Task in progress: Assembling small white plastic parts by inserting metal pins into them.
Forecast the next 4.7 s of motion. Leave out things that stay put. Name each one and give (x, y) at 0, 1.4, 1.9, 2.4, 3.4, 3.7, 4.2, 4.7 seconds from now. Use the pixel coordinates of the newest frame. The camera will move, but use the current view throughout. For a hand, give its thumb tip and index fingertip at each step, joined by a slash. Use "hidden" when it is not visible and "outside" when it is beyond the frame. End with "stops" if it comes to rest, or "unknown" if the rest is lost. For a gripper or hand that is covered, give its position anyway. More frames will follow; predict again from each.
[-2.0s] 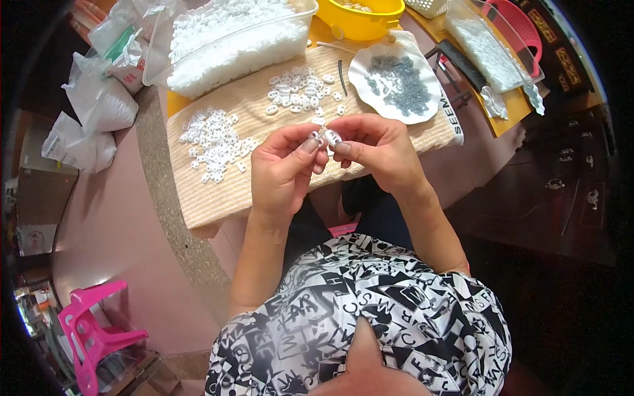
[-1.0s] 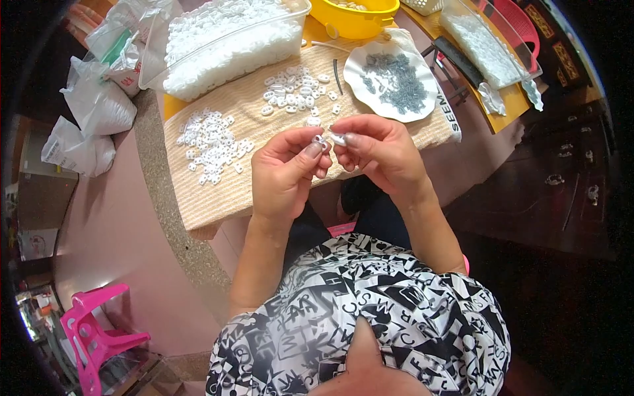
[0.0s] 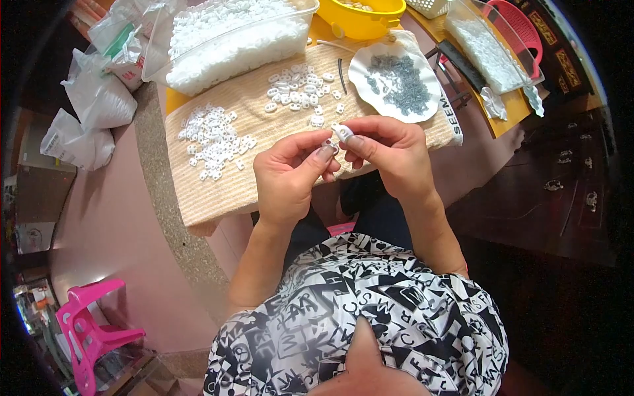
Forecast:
white plastic insert with metal pin: (330, 146) (335, 152) (331, 146) (334, 160) (324, 146) (322, 148) (319, 150) outside
white oval plastic housing: (343, 133) (340, 141) (336, 139) (337, 156) (326, 143) (323, 146) (320, 148) outside
left hand: (327, 148)/(329, 135) (332, 154)/(332, 145) (333, 152)/(329, 139) (339, 167)/(336, 141) (330, 161)/(321, 128) (327, 161)/(321, 134) (325, 159)/(315, 136) (262, 128)/(255, 118)
right hand: (352, 139)/(345, 127) (349, 147)/(343, 136) (347, 142)/(340, 132) (344, 150)/(338, 143) (338, 144)/(326, 132) (336, 149)/(324, 135) (331, 153)/(322, 141) outside

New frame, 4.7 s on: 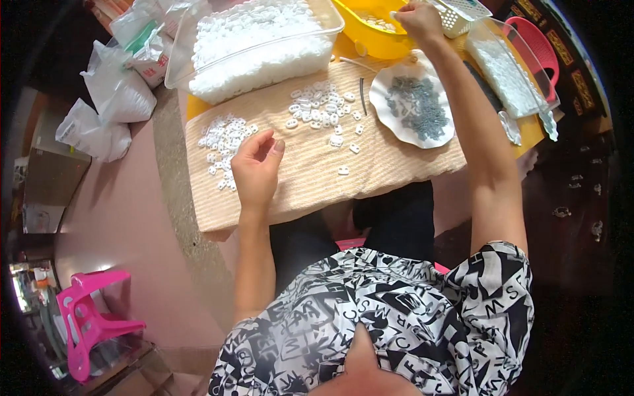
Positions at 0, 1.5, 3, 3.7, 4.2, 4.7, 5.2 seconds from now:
small white plastic insert: hidden (305, 137) (345, 174) (365, 185) stops
small grey metal pin: hidden hidden (371, 166) (373, 181) stops
left hand: (281, 144)/(274, 134) (302, 138)/(306, 131) (340, 175)/(345, 166) (362, 189)/(364, 176) stops
right hand: (398, 13)/(399, 13) (413, 101)/(412, 99) (379, 165)/(370, 159) (381, 181)/(379, 166) (383, 182)/(381, 169) (381, 184)/(382, 171) (380, 186)/(381, 172)

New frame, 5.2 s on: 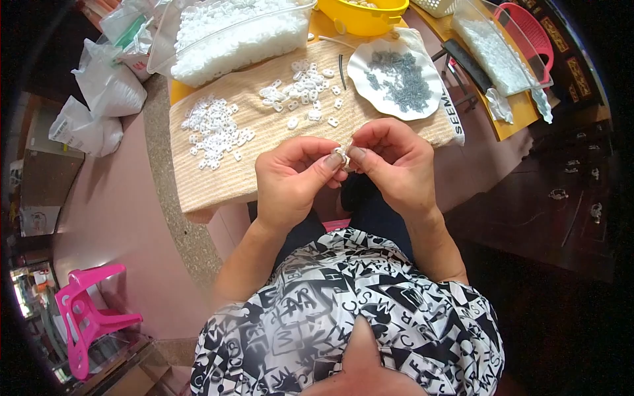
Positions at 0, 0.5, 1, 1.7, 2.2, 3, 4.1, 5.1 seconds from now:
small white plastic insert: (341, 155) (342, 156) (344, 154) (345, 159) (346, 158) (224, 111) (303, 129) (327, 144)
white oval plastic housing: hidden hidden hidden hidden hidden (302, 81) (328, 116) (344, 137)
left hand: (335, 154)/(338, 147) (336, 156)/(338, 146) (339, 156)/(339, 146) (342, 161)/(342, 150) (346, 161)/(347, 155) (221, 117)/(221, 109) (299, 133)/(301, 122) (322, 147)/(323, 135)
right hand: (355, 152)/(357, 138) (358, 154)/(360, 140) (361, 150)/(362, 136) (359, 159)/(361, 146) (356, 159)/(358, 152) (307, 84)/(306, 78) (335, 115)/(325, 105) (351, 145)/(342, 124)

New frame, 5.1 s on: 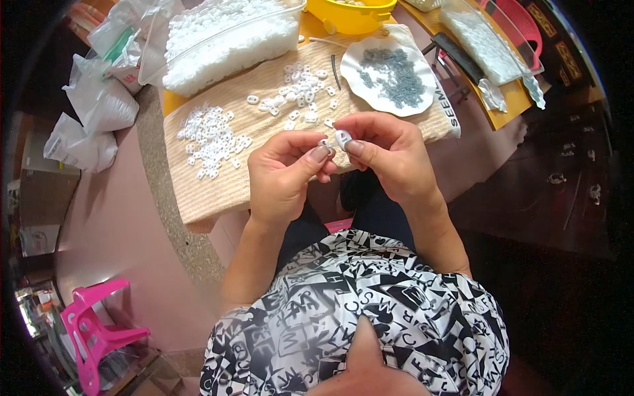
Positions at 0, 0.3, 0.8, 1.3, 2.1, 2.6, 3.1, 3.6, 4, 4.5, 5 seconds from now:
small white plastic insert: (326, 147) (324, 147) (326, 149) (327, 149) (333, 173) (335, 184) (333, 178) (330, 143) outside hidden hidden
white oval plastic housing: (343, 139) (342, 139) (344, 142) (336, 147) (339, 168) (339, 180) (335, 176) (331, 141) outside hidden hidden
left hand: (321, 150)/(322, 138) (321, 149)/(321, 139) (322, 151)/(323, 141) (325, 154)/(325, 141) (337, 186)/(343, 152) (343, 195)/(341, 166) (343, 193)/(342, 160) (328, 165)/(323, 128) (259, 131)/(252, 120) (261, 111)/(263, 103) (267, 111)/(271, 108)
right hand: (350, 146)/(340, 125) (348, 148)/(340, 127) (350, 149)/(340, 131) (344, 154)/(332, 132) (351, 168)/(348, 147) (351, 181)/(349, 158) (346, 179)/(345, 156) (340, 143)/(337, 128) outside (406, 80)/(403, 71) (389, 90)/(385, 88)

